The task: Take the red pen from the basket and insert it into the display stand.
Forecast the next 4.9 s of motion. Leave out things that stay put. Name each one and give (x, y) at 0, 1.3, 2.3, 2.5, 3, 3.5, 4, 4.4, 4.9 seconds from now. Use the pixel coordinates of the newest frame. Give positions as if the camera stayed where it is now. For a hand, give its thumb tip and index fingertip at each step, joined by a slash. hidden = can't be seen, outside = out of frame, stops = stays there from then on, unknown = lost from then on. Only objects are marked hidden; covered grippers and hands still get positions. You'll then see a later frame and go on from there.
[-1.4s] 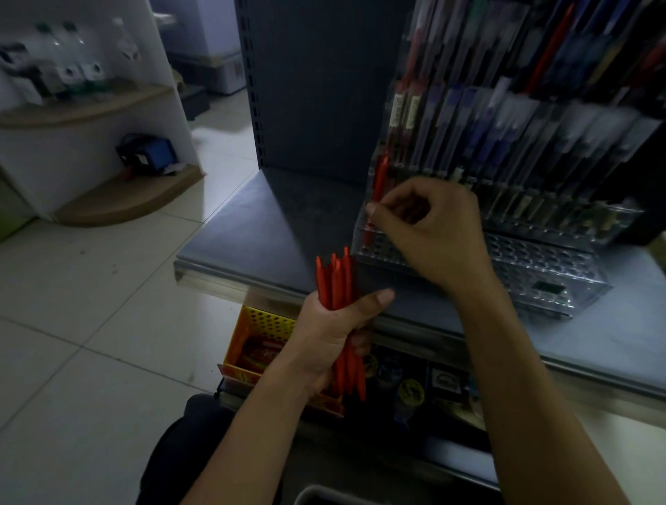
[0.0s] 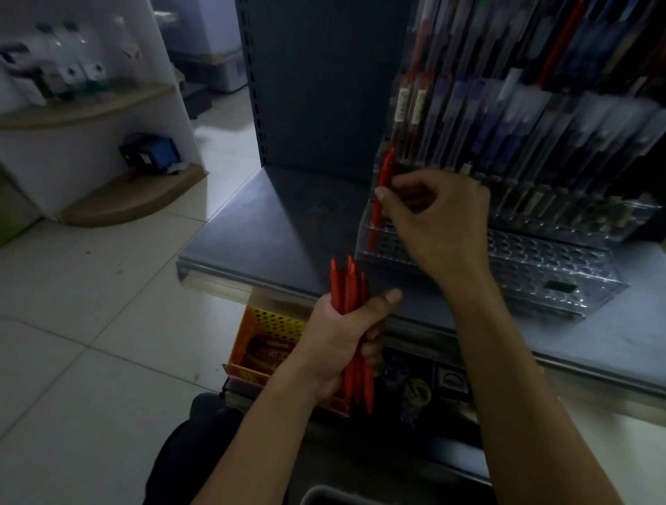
red pen: hidden (368, 292) (423, 158) (401, 183) (408, 185) stops
red pen: hidden hidden hidden hidden hidden (370, 331) (372, 299) (373, 289) (428, 173)
left hand: (402, 297)/(370, 315) (408, 316)/(399, 300) (412, 313)/(366, 314) (409, 313)/(364, 314) (405, 300)/(369, 312) (411, 307)/(408, 290) (399, 280)/(384, 307) (380, 264)/(389, 296) (379, 270)/(382, 304)
right hand: (382, 184)/(387, 179) (352, 263)/(375, 284) (432, 147)/(429, 133) (403, 170)/(405, 153) (400, 190)/(420, 175) (363, 288)/(366, 288) (370, 249)/(372, 251) (366, 238)/(366, 255) (448, 143)/(446, 135)

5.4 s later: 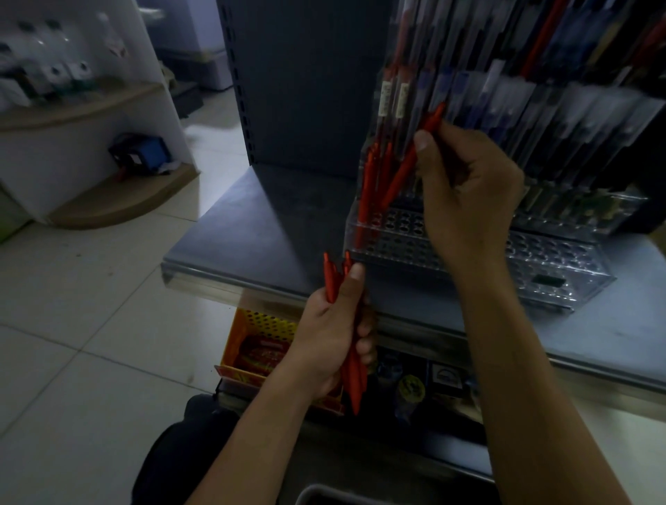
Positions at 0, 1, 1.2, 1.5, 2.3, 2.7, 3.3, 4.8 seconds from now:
red pen: (412, 158) (374, 171) hidden hidden hidden hidden hidden hidden
red pen: hidden hidden hidden (354, 322) (354, 262) (402, 167) (381, 193) hidden
left hand: (363, 263)/(367, 303) (368, 268)/(365, 306) (379, 277)/(365, 306) (386, 293)/(390, 294) (392, 291)/(374, 306) (393, 294)/(366, 313) (368, 272)/(362, 307) (386, 276)/(394, 308)
right hand: (429, 131)/(419, 131) (385, 186)/(389, 188) (352, 248)/(366, 260) (348, 277)/(361, 290) (354, 228)/(349, 206) (414, 149)/(430, 107) (380, 180)/(387, 152) (385, 198)/(381, 181)

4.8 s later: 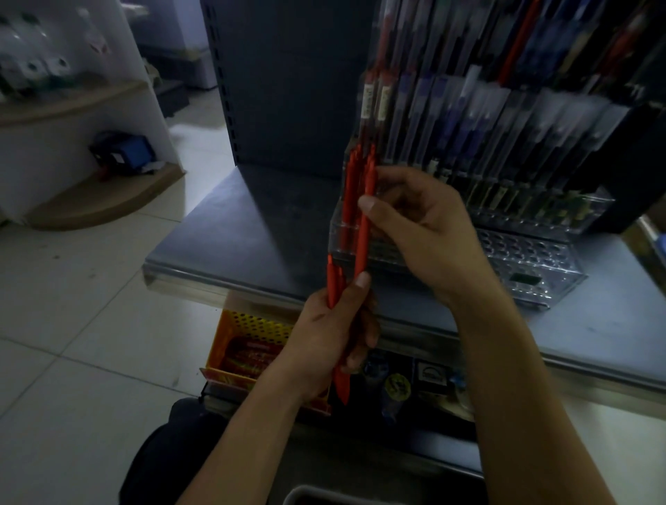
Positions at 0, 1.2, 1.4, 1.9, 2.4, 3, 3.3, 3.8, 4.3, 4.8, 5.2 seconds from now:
red pen: (365, 217) (381, 184) (383, 187) (383, 182) (383, 182) (383, 182) (383, 182) (383, 182) (383, 182) hidden hidden
red pen: hidden hidden hidden hidden (349, 327) (352, 289) (394, 206) (394, 179) (393, 190) (381, 190) (380, 189)
left hand: (368, 276)/(377, 307) (366, 276)/(381, 311) (366, 277)/(378, 312) (367, 277)/(379, 311) (375, 282)/(384, 309) (379, 281)/(385, 308) stops
right hand: (366, 199)/(363, 182) (382, 178)/(390, 147) (379, 182)/(384, 147) (350, 264)/(344, 247) (350, 271)/(348, 274) (354, 262)/(349, 242) (416, 170)/(413, 146) (413, 157)/(419, 129) (404, 171)/(410, 145) (390, 176)/(393, 145) (390, 174)/(392, 147)

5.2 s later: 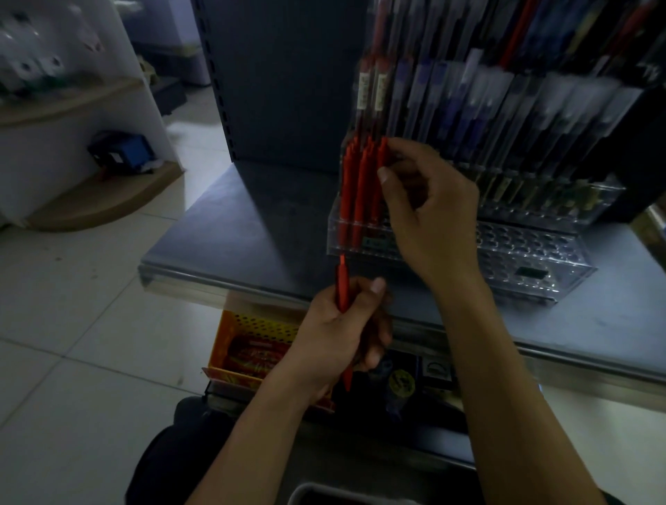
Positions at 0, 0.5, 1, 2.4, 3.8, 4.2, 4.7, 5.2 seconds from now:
red pen: (346, 322) (346, 322) (345, 322) (409, 156) (379, 192) (379, 192) (379, 192) hidden
left hand: (382, 279)/(388, 306) (382, 279)/(389, 304) (379, 280)/(389, 304) (384, 281)/(377, 316) (385, 288)/(382, 317) (364, 311)/(391, 325) (324, 396)/(347, 377) (324, 466)/(346, 473)
right hand: (389, 167)/(390, 139) (393, 168)/(393, 147) (383, 184)/(407, 149) (418, 140)/(461, 87) (374, 207)/(410, 136) (377, 295)/(387, 231) (374, 437)/(375, 369) outside/(366, 473)

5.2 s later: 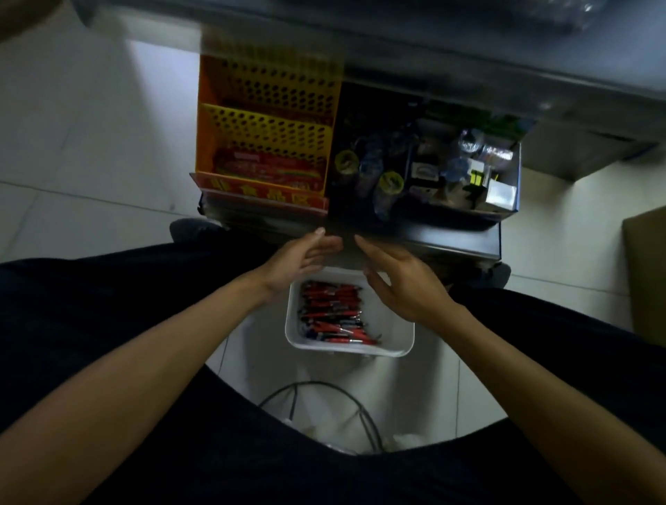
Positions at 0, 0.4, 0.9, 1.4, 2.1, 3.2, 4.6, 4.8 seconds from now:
red pen: hidden hidden (334, 320) (338, 280) (290, 265) (289, 275) hidden hidden
left hand: (322, 230)/(341, 240) (323, 242)/(341, 264) (313, 246)/(334, 270) (325, 263)/(317, 261) (302, 250)/(314, 261) (324, 269)/(315, 273) (316, 260)/(311, 265) (317, 259)/(306, 260)
right hand: (365, 269)/(359, 235) (364, 321)/(362, 322) (354, 327)/(351, 326) (346, 298)/(342, 289) (329, 305)/(332, 304) (337, 309)/(337, 306) (367, 332)/(372, 335) (362, 340)/(361, 342)

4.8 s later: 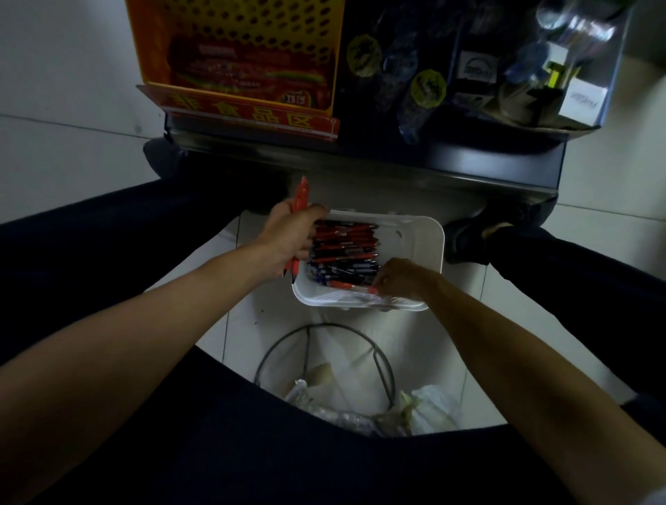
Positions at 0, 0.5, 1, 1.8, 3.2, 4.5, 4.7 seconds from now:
red pen: (356, 287) (329, 228) hidden hidden hidden hidden hidden
red pen: hidden hidden hidden (345, 257) (321, 244) hidden hidden
left hand: (326, 210)/(313, 213) (333, 207)/(318, 213) (323, 201)/(315, 216) (319, 202)/(319, 218) stops
right hand: (379, 290)/(378, 290) (346, 249)/(336, 242) (329, 257)/(323, 256) (356, 252)/(361, 252) (377, 248)/(372, 250) (358, 243)/(362, 242) (354, 239)/(358, 239)

